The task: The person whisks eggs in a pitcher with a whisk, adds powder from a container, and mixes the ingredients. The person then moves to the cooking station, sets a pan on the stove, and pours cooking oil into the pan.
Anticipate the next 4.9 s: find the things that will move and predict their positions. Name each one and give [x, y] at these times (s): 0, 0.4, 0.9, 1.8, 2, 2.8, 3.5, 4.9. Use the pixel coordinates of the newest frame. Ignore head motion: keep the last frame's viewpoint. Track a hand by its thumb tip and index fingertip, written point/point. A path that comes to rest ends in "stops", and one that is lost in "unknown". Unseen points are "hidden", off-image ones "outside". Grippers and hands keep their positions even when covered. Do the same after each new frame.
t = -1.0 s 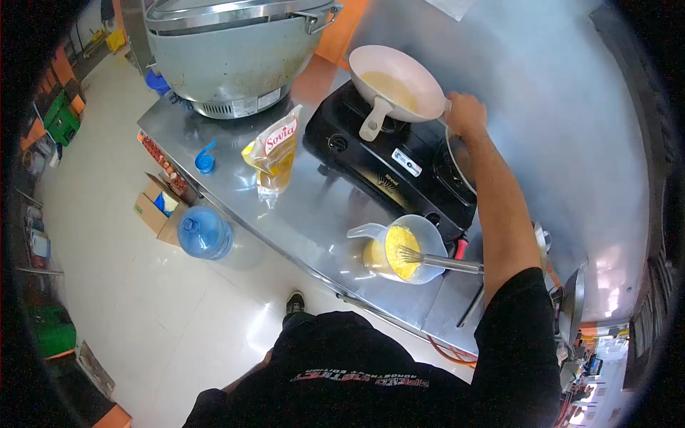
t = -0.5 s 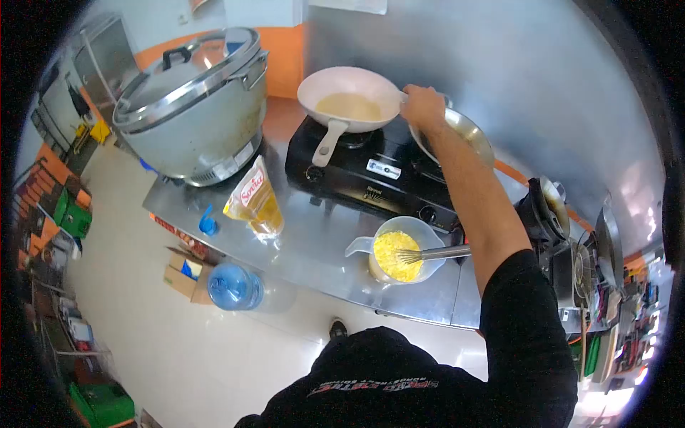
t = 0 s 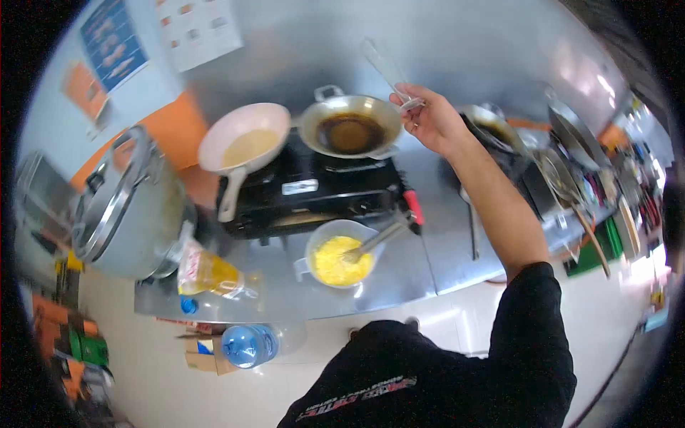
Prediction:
clear plastic measuring cup: [385, 73] [464, 200] [455, 205] [455, 205] [455, 205] [455, 205] [455, 205] hidden
right hand: [406, 87]/[398, 89] [458, 213]/[464, 203] [473, 226]/[479, 217] [470, 370]/[460, 374] [471, 371]/[462, 376] [518, 399]/[513, 402] [574, 380]/[571, 383] [619, 261]/[616, 264]

